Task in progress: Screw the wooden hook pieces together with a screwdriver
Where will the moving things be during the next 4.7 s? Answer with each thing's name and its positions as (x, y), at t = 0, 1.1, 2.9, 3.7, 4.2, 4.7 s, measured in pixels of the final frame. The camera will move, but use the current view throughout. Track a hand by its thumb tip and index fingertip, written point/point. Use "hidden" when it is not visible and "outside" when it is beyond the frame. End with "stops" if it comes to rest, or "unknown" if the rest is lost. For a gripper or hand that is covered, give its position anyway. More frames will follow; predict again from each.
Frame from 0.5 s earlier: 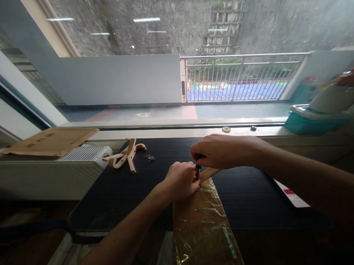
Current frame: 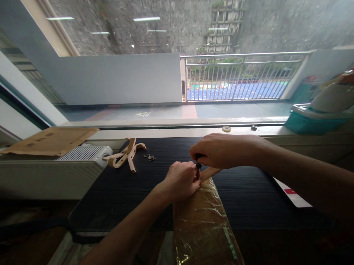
black-handled screwdriver: (199, 165) (228, 172) (221, 148) (203, 144) (205, 146) (203, 150)
curved wooden hook piece: (205, 174) (196, 180) (193, 169) (197, 162) stops
plastic-wrapped wooden board: (203, 223) (203, 223) (207, 208) (203, 186) stops
left hand: (199, 180)/(196, 178) (183, 171)/(173, 149) (193, 182)/(179, 158) (193, 164)/(197, 164) (180, 161)/(183, 143) (188, 170)/(192, 161)
right hand: (203, 160)/(201, 164) (232, 173)/(227, 169) (223, 150)/(219, 148) (204, 145)/(203, 144) (204, 144)/(205, 143) (204, 146)/(203, 146)

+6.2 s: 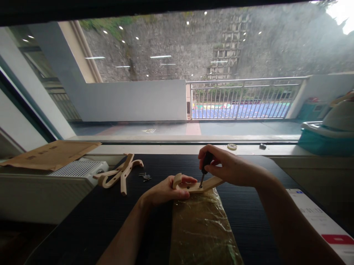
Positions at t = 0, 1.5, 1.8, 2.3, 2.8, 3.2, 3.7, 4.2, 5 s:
right hand: (207, 167)/(200, 162) (203, 164)/(199, 159) (201, 162)/(195, 155) (201, 161)/(199, 157) (204, 158)/(201, 155) (202, 162)/(193, 159) (205, 159)/(197, 155) (203, 156)/(197, 155) (205, 160)/(192, 154)

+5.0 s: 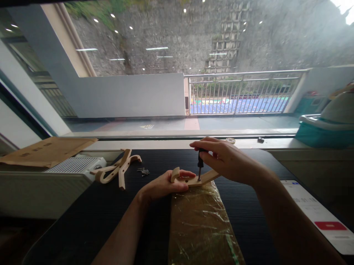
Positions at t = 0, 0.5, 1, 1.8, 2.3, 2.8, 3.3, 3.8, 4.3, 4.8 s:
left hand: (189, 188)/(195, 178) (189, 187)/(195, 178) (189, 188)/(196, 178) (188, 193)/(195, 177) (188, 192)/(195, 178) (189, 191)/(195, 178) (189, 191)/(195, 178) (187, 181)/(189, 166) (190, 185)/(199, 182) (195, 199)/(203, 185)
right hand: (202, 153)/(189, 147) (203, 149)/(194, 146) (202, 149)/(195, 148) (205, 153)/(192, 148) (205, 150)/(197, 146) (202, 153)/(195, 150) (202, 155)/(191, 149) (202, 155)/(191, 149) (201, 149)/(195, 149) (202, 154)/(192, 148)

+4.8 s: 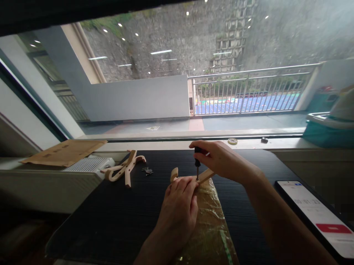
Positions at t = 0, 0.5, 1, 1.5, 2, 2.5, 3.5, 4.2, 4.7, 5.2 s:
right hand: (198, 154)/(189, 149) (195, 154)/(187, 151) (194, 155)/(185, 151) (197, 152)/(190, 152) (197, 150)/(195, 156) (198, 154)/(195, 154) (196, 157)/(188, 156) (199, 156)/(193, 157) (198, 158)/(188, 152) (200, 154)/(195, 153)

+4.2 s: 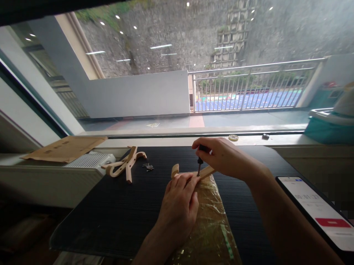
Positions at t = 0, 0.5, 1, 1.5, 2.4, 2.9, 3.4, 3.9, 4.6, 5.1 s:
right hand: (200, 152)/(194, 152) (200, 153)/(189, 147) (201, 150)/(196, 149) (198, 151)/(195, 149) (200, 154)/(190, 153) (200, 150)/(195, 149) (202, 149)/(197, 149) (198, 152)/(190, 151) (199, 150)/(193, 149) (201, 158)/(200, 159)

